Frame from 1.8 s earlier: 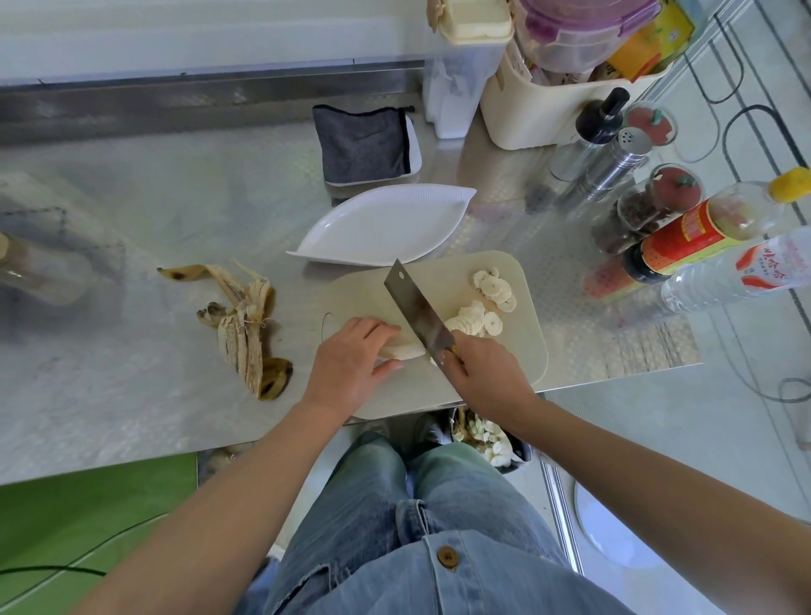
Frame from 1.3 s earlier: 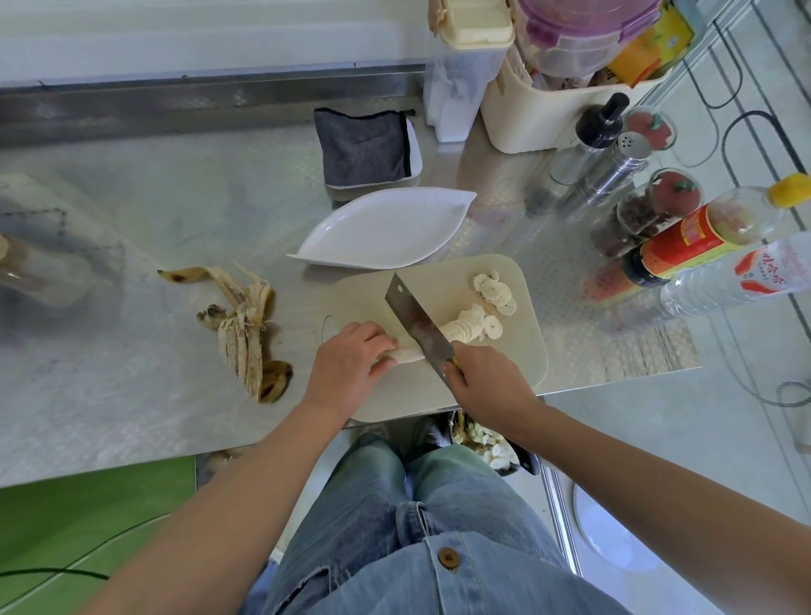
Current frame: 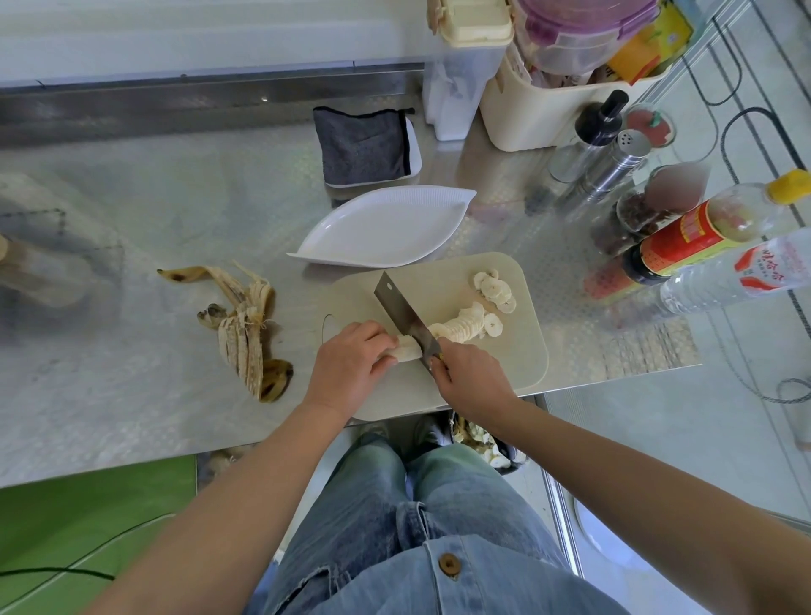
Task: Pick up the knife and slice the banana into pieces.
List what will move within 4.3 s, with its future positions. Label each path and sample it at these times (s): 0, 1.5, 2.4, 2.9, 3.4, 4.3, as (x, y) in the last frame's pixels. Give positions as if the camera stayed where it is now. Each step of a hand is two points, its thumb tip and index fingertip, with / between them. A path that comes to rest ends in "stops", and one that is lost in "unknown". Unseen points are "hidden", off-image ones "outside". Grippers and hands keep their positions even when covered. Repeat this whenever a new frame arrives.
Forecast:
right hand: (434, 353)/(439, 358) (446, 348)/(447, 354) (448, 356)/(460, 367) (436, 362)/(443, 370) (445, 355)/(457, 368) (441, 353)/(447, 362)

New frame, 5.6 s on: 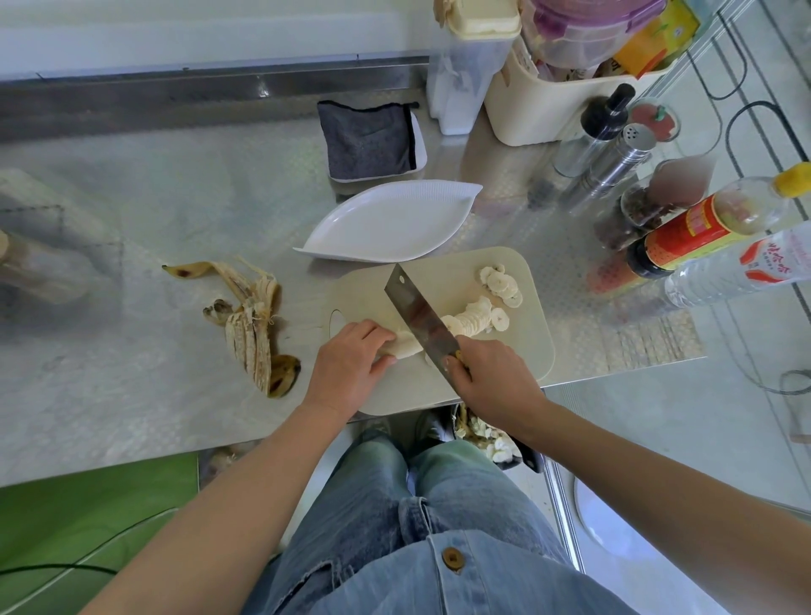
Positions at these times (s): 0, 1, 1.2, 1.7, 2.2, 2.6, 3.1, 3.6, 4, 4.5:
steel kitchen knife: (424, 320) (400, 322) (406, 317) (407, 323) (401, 318) (407, 321) (399, 318) (403, 316) (402, 324) (401, 315)
right hand: (450, 353)/(460, 365) (427, 355)/(435, 359) (432, 348)/(439, 358) (435, 356)/(444, 365) (425, 353)/(434, 362) (434, 354)/(446, 363) (424, 354)/(433, 364) (431, 354)/(441, 366) (430, 357)/(439, 369) (427, 350)/(435, 361)

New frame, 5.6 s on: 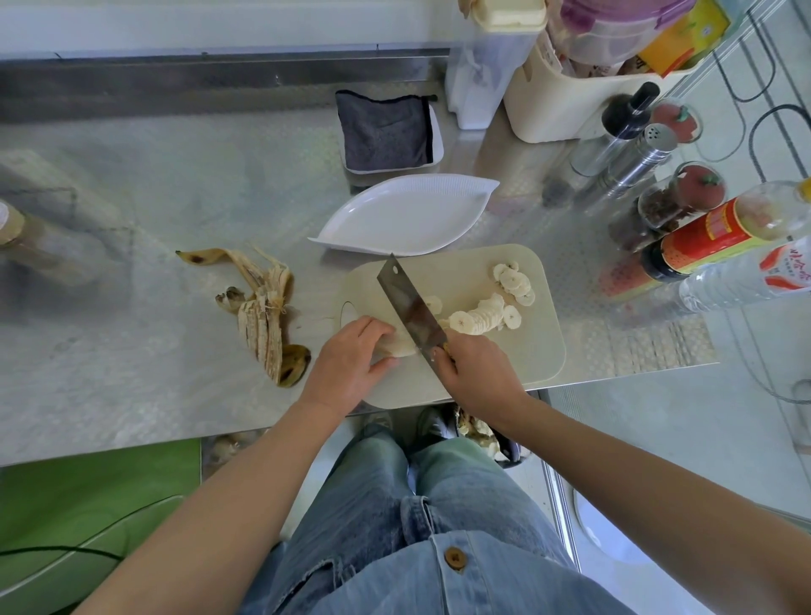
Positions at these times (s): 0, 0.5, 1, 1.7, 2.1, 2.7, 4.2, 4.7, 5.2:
steel kitchen knife: (413, 311) (410, 318) (406, 313) (404, 317) (410, 309) (411, 318) (435, 318) (434, 319) (431, 306)
peeled banana: (395, 345) (397, 347) (398, 346) (396, 347) (400, 347) (402, 349) (418, 345) stops
left hand: (394, 360)/(391, 335) (387, 358)/(387, 346) (389, 357)/(387, 346) (389, 356)/(387, 345) (390, 358)/(388, 347) (393, 359)/(393, 350) (410, 357)/(407, 342) stops
right hand: (439, 346)/(448, 357) (437, 352)/(448, 364) (433, 348)/(442, 360) (428, 352)/(439, 365) (435, 345)/(441, 355) (437, 354)/(450, 367) (462, 348)/(472, 359) (460, 350)/(474, 359) (459, 342)/(469, 351)

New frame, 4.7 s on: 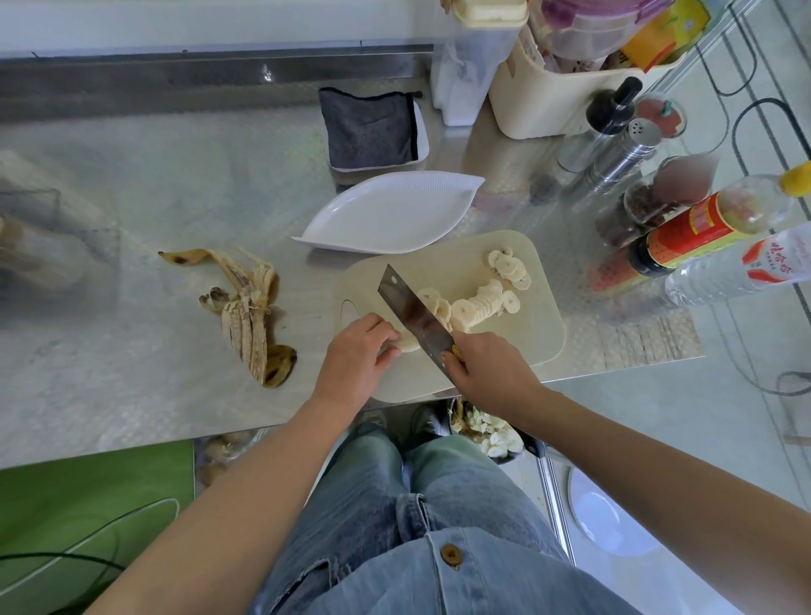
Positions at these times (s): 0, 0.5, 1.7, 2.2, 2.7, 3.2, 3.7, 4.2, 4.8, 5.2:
right hand: (445, 348)/(458, 357) (444, 340)/(454, 348) (431, 346)/(441, 360) (440, 344)/(452, 356) (427, 349)/(437, 362) (440, 348)/(452, 361) (429, 352)/(440, 366) (442, 350)/(454, 363) (428, 352)/(440, 365) (432, 346)/(444, 361)

